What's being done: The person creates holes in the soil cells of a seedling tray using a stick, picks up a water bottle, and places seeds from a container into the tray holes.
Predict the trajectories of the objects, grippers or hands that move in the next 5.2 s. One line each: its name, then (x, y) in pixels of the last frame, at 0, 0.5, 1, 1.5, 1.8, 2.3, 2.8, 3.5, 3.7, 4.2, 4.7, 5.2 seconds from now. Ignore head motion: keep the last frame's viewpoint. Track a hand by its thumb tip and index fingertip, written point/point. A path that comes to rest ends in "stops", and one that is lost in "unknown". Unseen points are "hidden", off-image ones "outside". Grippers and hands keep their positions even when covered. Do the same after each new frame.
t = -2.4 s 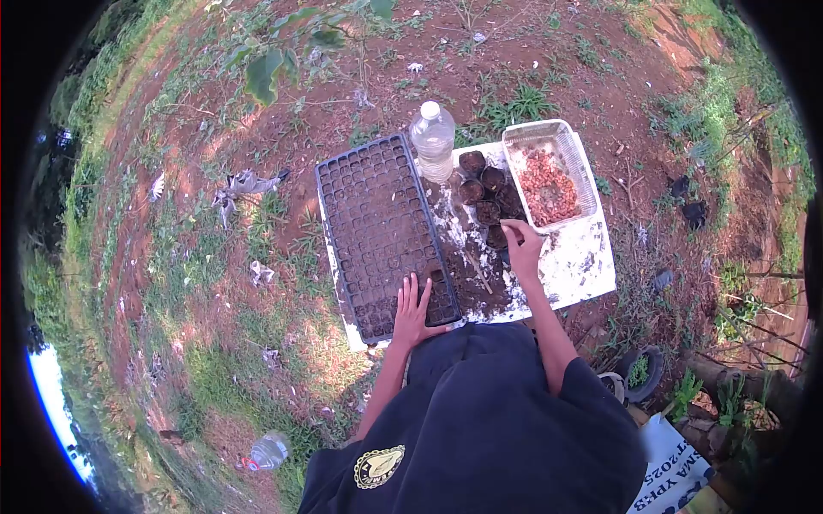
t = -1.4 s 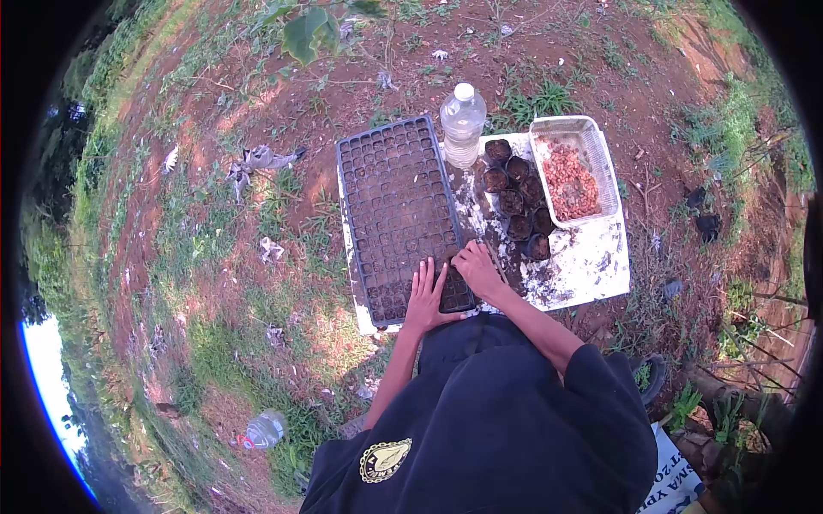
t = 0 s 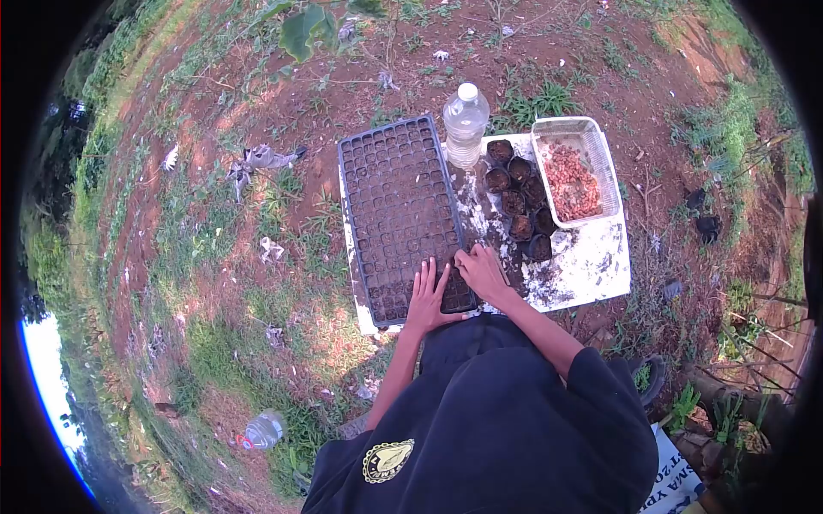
right hand: (462, 269)/(461, 263) (461, 266)/(458, 261) (463, 263)/(466, 258) (464, 267)/(462, 261) (468, 262)/(464, 242) (463, 272)/(460, 248) (461, 261)/(452, 241) (466, 262)/(456, 248) (467, 265)/(456, 251) (464, 269)/(454, 253) (463, 292)/(449, 277) (459, 289)/(446, 272)

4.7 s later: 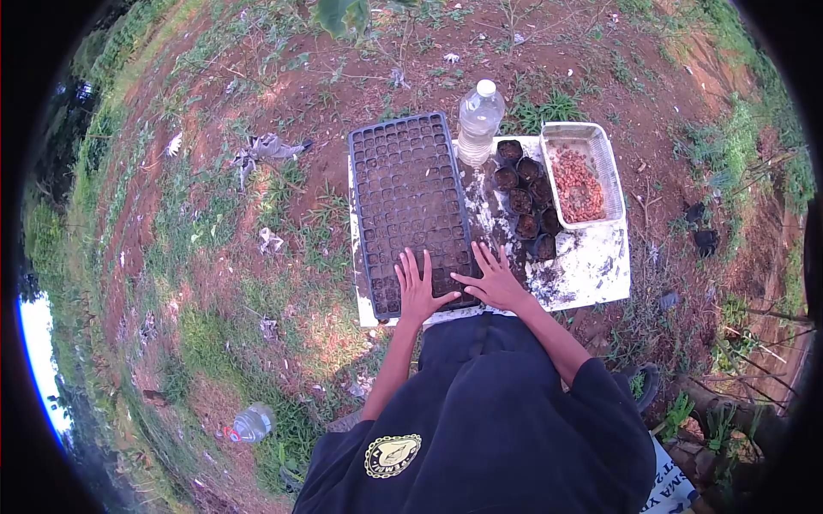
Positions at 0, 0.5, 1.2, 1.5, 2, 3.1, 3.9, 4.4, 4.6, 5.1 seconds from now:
right hand: (467, 287)/(454, 271) (464, 284)/(452, 266) (451, 280)/(447, 257) (450, 283)/(448, 255) (446, 285)/(450, 252) (443, 277)/(452, 245) (472, 264)/(463, 248) (474, 267)/(466, 247) stops

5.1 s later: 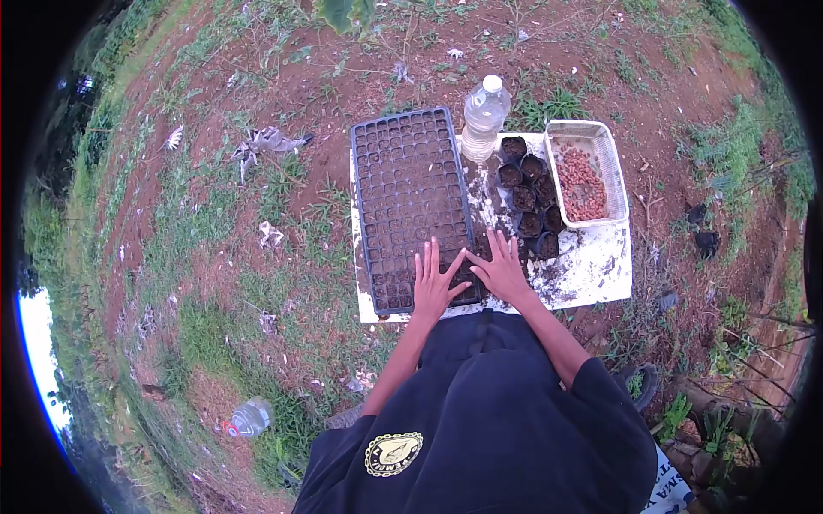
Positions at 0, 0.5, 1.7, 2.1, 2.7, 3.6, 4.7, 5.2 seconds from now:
left hand: (470, 282)/(461, 247) (469, 278)/(457, 245) (459, 277)/(437, 243) (467, 273)/(454, 239) (468, 265)/(461, 240) (461, 271)/(450, 248) (449, 281)/(431, 253) unknown

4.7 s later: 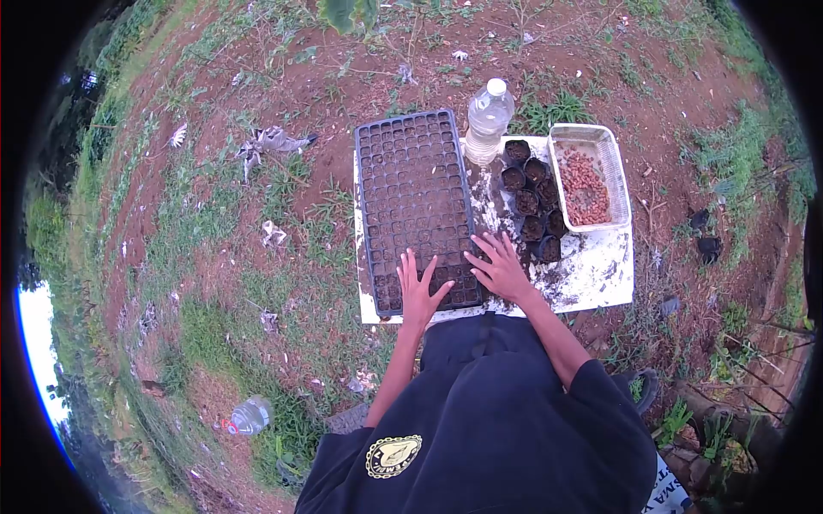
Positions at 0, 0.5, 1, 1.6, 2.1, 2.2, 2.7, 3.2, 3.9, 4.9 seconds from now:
clear plastic water bottle with white cap: (489, 122) (489, 122) (489, 122) (489, 122) (488, 123) (487, 126) (536, 171) (511, 296) stops
right hand: (473, 274)/(467, 255) (467, 282)/(464, 256) (468, 279)/(461, 252) (494, 170)/(518, 134) (466, 132)/(504, 113) (466, 133)/(507, 114) (528, 183)/(559, 151) (497, 308)/(515, 266) (494, 307)/(507, 272) (494, 303)/(504, 271)

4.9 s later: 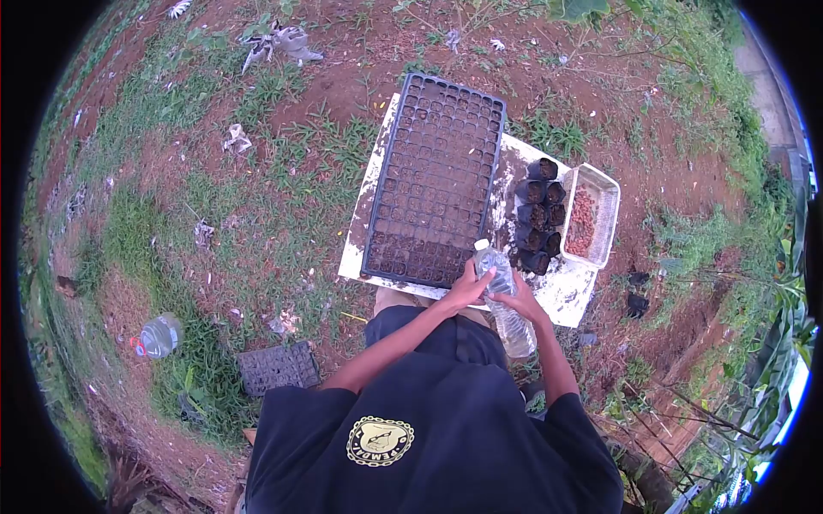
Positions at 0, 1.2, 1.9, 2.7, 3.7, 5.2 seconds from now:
clear plastic water bottle with white cap: (504, 297) (505, 302) (509, 298) (508, 286) (548, 148) (545, 146)
left hand: (494, 267)/(479, 260) (494, 272)/(479, 266) (498, 267)/(480, 259) (501, 273)/(484, 252) (388, 239)/(383, 233) (441, 285)/(456, 244)
right hand: (490, 296)/(500, 269) (490, 302)/(501, 272) (494, 298)/(504, 267) (495, 295)/(510, 262) (529, 143)/(572, 140) (499, 264)/(505, 257)

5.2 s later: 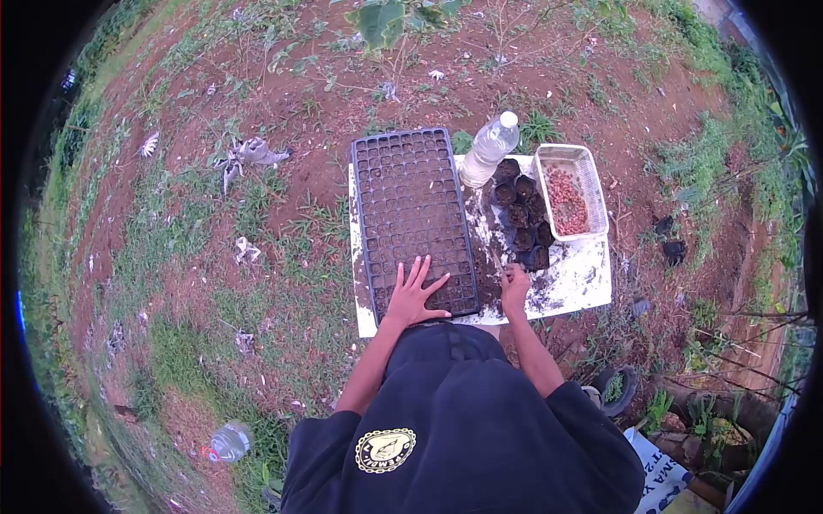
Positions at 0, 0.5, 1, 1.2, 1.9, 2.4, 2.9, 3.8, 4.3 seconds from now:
small wooden stick: (496, 261) (478, 259) (465, 270) (463, 272) (458, 268) stops
right hand: (503, 275)/(506, 267) (485, 270)/(481, 263) (476, 272)/(468, 268) (473, 271)/(466, 269) (457, 277)/(456, 275) (464, 260)/(462, 259) (459, 271)/(462, 272) stops

